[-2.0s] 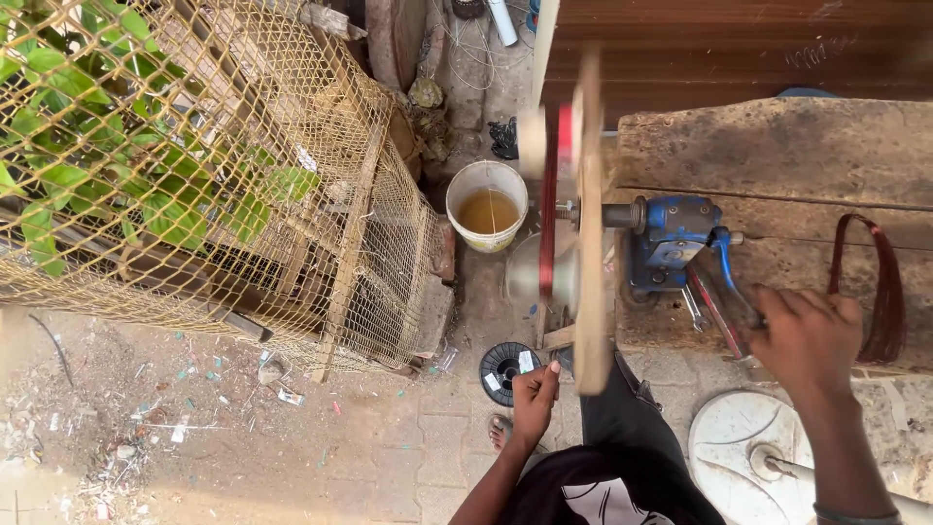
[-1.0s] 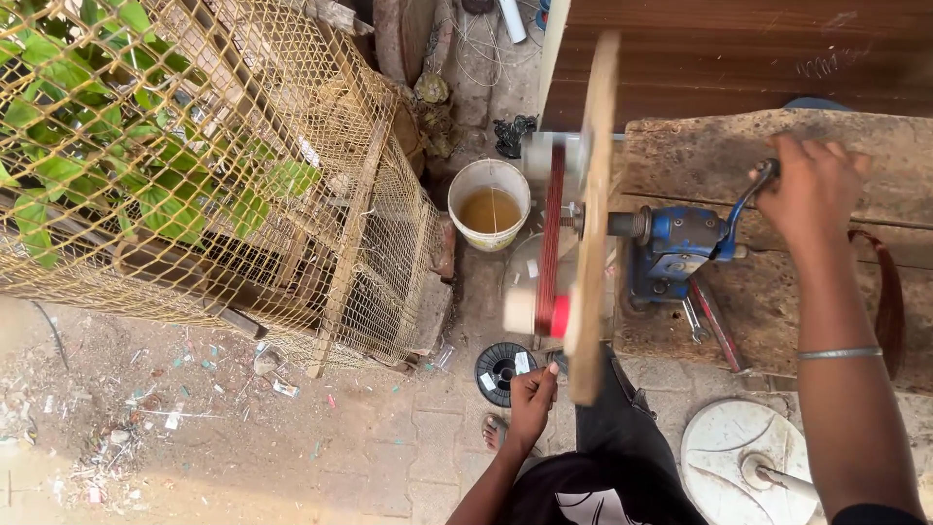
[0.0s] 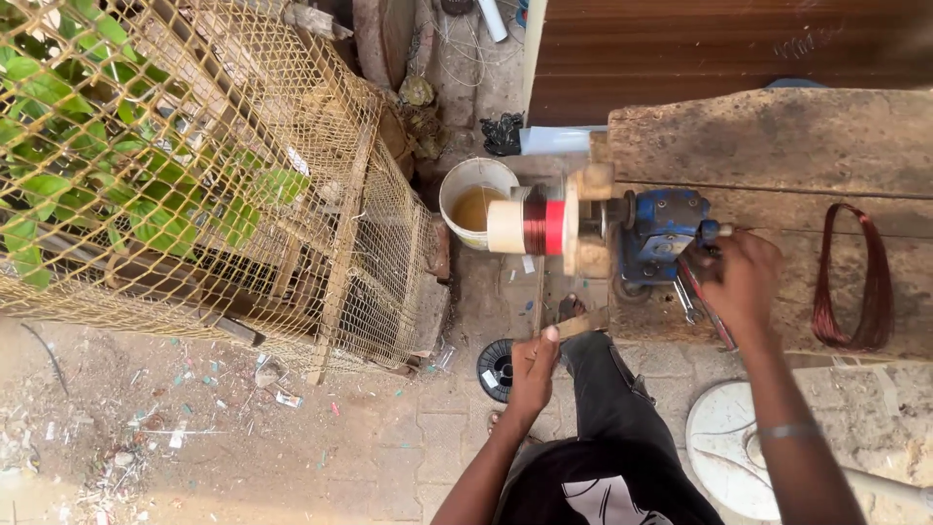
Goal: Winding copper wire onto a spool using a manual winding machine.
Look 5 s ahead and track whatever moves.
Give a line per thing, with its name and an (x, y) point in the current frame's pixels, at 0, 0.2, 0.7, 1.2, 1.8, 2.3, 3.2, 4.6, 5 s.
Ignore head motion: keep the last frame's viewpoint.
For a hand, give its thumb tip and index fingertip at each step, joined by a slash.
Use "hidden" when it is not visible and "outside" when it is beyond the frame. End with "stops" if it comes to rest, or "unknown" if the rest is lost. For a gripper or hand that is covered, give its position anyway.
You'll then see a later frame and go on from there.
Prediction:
blue crank with black handle: (706, 254) (738, 248) stops
wooden winding arm with two spools: (588, 222) (584, 233) (585, 216) (579, 191) hidden hidden (571, 226) (577, 233) (591, 235)
left hand: (550, 333)/(541, 370) (510, 318)/(499, 279) (554, 259)/(552, 236) (509, 206)/(512, 172) (504, 223)/(510, 197) (511, 220)/(515, 198) (557, 341)/(555, 334) (514, 269)/(529, 274) (533, 270)/(540, 274)
right hand: (703, 275)/(710, 252) (685, 259)/(683, 246) (646, 186)/(654, 188) (539, 205)/(540, 184) (525, 214)/(532, 205) (550, 224)/(554, 213) (747, 459)/(760, 463) (627, 226)/(612, 224) (621, 270)/(622, 266)

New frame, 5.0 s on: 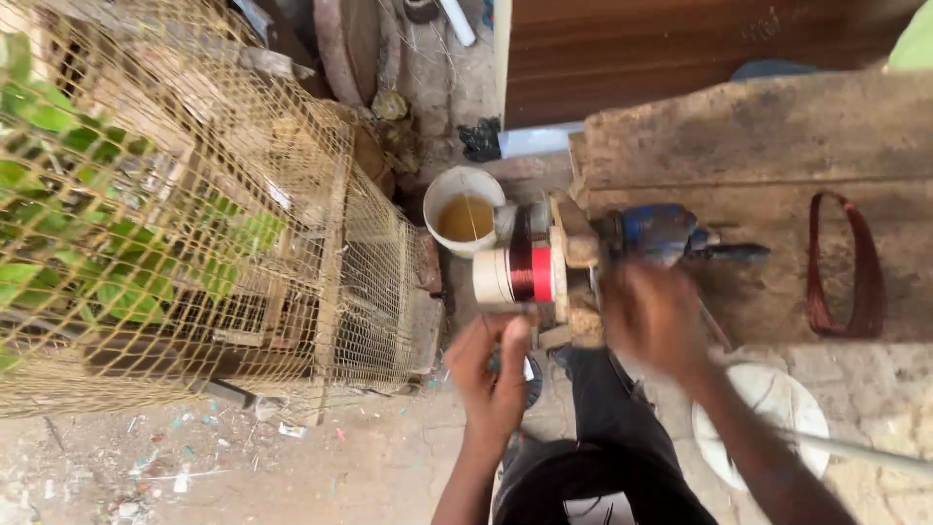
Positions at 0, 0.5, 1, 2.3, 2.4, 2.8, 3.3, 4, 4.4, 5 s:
wooden winding arm with two spools: (577, 262) (590, 223) (575, 220) stops
copper wire coil: (520, 260) (530, 257) (493, 247) (508, 381) (568, 384) (588, 389) (573, 368) (574, 374) (601, 398) (863, 277)
left hand: (519, 317)/(528, 318) (554, 210)/(524, 216) (488, 181)/(478, 198) (558, 375)/(555, 369) (562, 368)/(555, 365) (563, 378)/(568, 357) (545, 361)/(561, 356) (552, 366)/(555, 370) (498, 332)/(505, 302) (539, 269)/(505, 231)
right hand: (611, 299)/(612, 295) (541, 258)/(519, 262) (517, 262)/(513, 257) (584, 361)/(573, 349) (574, 356)/(570, 354) (577, 331)/(582, 348) (580, 343)/(577, 345) (579, 366)/(576, 377) (710, 429)/(684, 422) (882, 312)/(872, 310)

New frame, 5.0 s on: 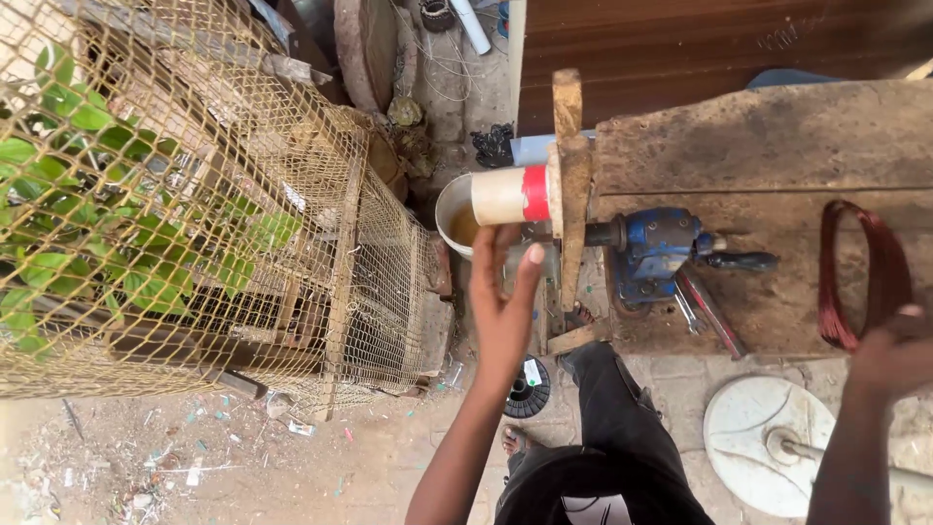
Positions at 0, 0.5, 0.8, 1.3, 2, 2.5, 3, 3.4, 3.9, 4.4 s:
blue crank with black handle: (733, 260) (699, 263) (701, 276) (714, 303) (751, 272) (742, 206) (717, 178) (708, 193) (706, 234) (701, 276)
wooden winding arm with two spools: (573, 207) (570, 233) (568, 223) (564, 261) (564, 256) (567, 262) (565, 228) (572, 246) (572, 246) (580, 267)
copper wire coil: hidden hidden hidden hidden hidden (538, 240) (539, 243) (543, 254) (542, 225) (544, 266)
left hand: (535, 254)/(503, 218) (533, 344)/(550, 354) (546, 372)/(561, 390) (550, 379)/(565, 404) stops
right hand: (889, 314)/(880, 313) (698, 287)/(714, 266) (724, 300)/(717, 280) (743, 323)/(738, 300) (786, 246)/(792, 244) (784, 179)/(784, 178) (765, 177)/(751, 154) (734, 188)/(729, 168) (705, 249)/(716, 229) (716, 296)/(728, 290)

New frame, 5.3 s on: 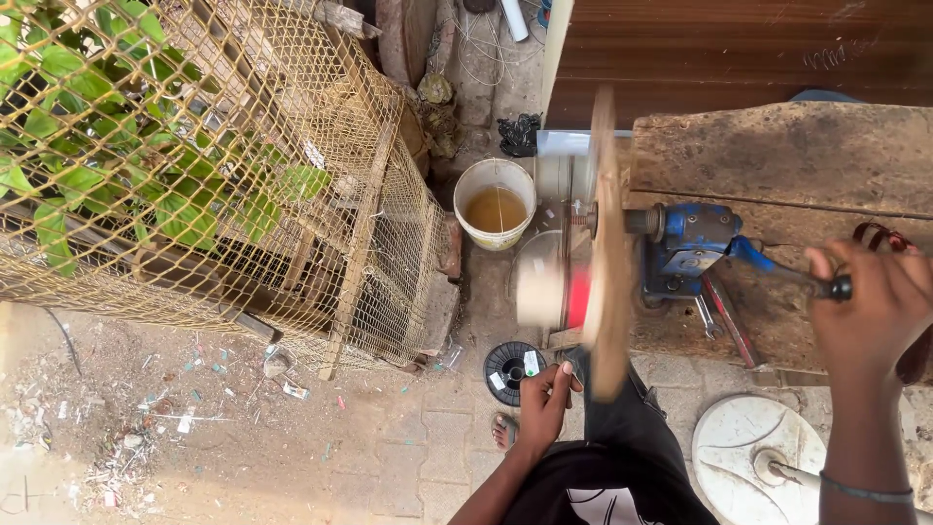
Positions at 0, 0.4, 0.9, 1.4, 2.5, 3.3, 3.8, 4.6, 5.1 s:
blue crank with black handle: (799, 277) (802, 217) (770, 182) (745, 212) (752, 308) (794, 208) (758, 189) (733, 257) (748, 297)
wooden winding arm with two spools: (609, 241) (612, 203) (611, 210) (610, 235) (608, 246) (611, 238) (609, 214) (612, 238) (605, 208)
copper wire coil: (566, 248) (570, 197) (568, 229) (569, 217) (561, 222) (565, 216) (567, 204) (567, 215) (566, 199)
right hand: (814, 270)/(833, 264) (819, 201)/(839, 192) (802, 162)/(798, 161) (757, 210)/(750, 196) (779, 317)/(781, 314) (832, 186)/(829, 184) (786, 172)/(777, 167) (740, 294)/(745, 281) (783, 321)/(780, 311)

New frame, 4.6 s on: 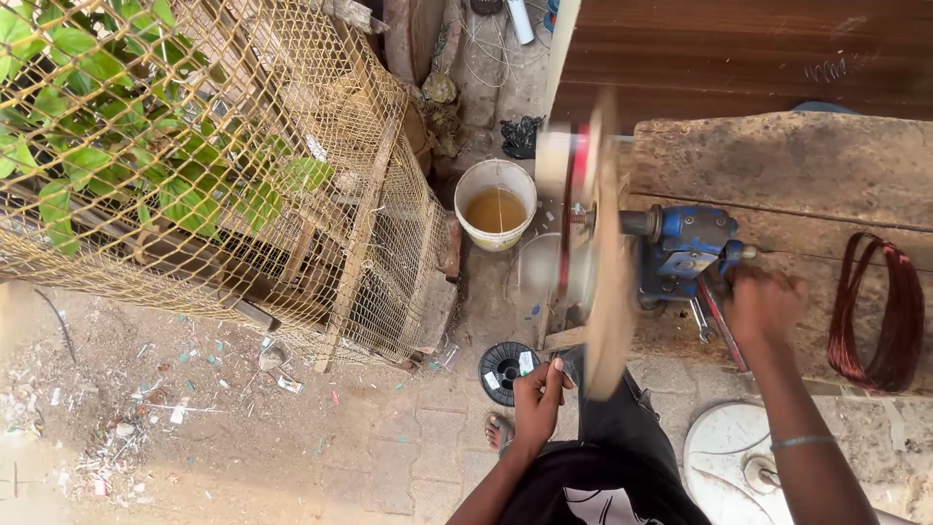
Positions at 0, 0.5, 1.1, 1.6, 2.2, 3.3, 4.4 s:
blue crank with black handle: (729, 262) (743, 301) (795, 247) (771, 189) (740, 245) (779, 294) (746, 210)
wooden winding arm with two spools: (611, 241) (605, 211) (618, 194) (638, 185) (618, 255) (634, 242) (634, 207)
copper wire coil: (567, 216) (567, 200) (566, 223) (573, 220) (568, 263) (573, 218) (571, 218)
right hand: (735, 298)/(740, 287) (776, 326)/(773, 316) (830, 232)/(826, 229) (806, 176)/(795, 167) (744, 249)/(745, 229) (813, 295)/(811, 295) (761, 198)/(753, 191)

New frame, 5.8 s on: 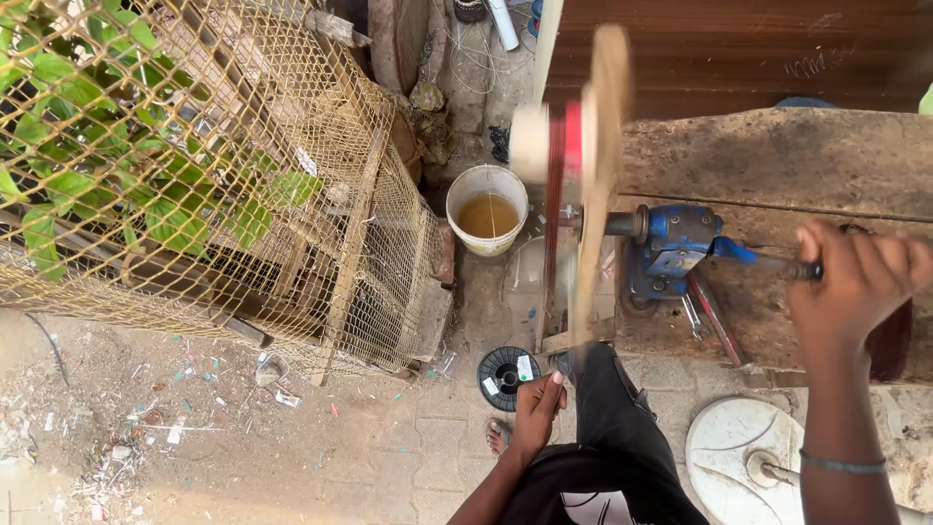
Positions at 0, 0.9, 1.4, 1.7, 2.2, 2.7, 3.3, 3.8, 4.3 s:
blue crank with black handle: (777, 264) (734, 211) (722, 265) (730, 298) (780, 269) (760, 189) (728, 239) (723, 283) (768, 288)
wooden winding arm with two spools: (598, 204) (613, 192) (608, 246) (596, 216) (610, 204) (594, 215) (602, 250) (599, 211) (609, 247)
copper wire coil: (554, 197) (564, 194) (558, 222) (554, 237) (554, 208) (553, 207) (555, 262) (558, 206) (558, 226)
right hand: (820, 246)/(811, 245) (747, 207)/(740, 192) (726, 292)/(733, 284) (747, 329)/(752, 306) (817, 259)/(809, 255) (791, 166)/(786, 163) (739, 234)/(732, 221) (742, 318)/(741, 299) (803, 284)/(801, 282)

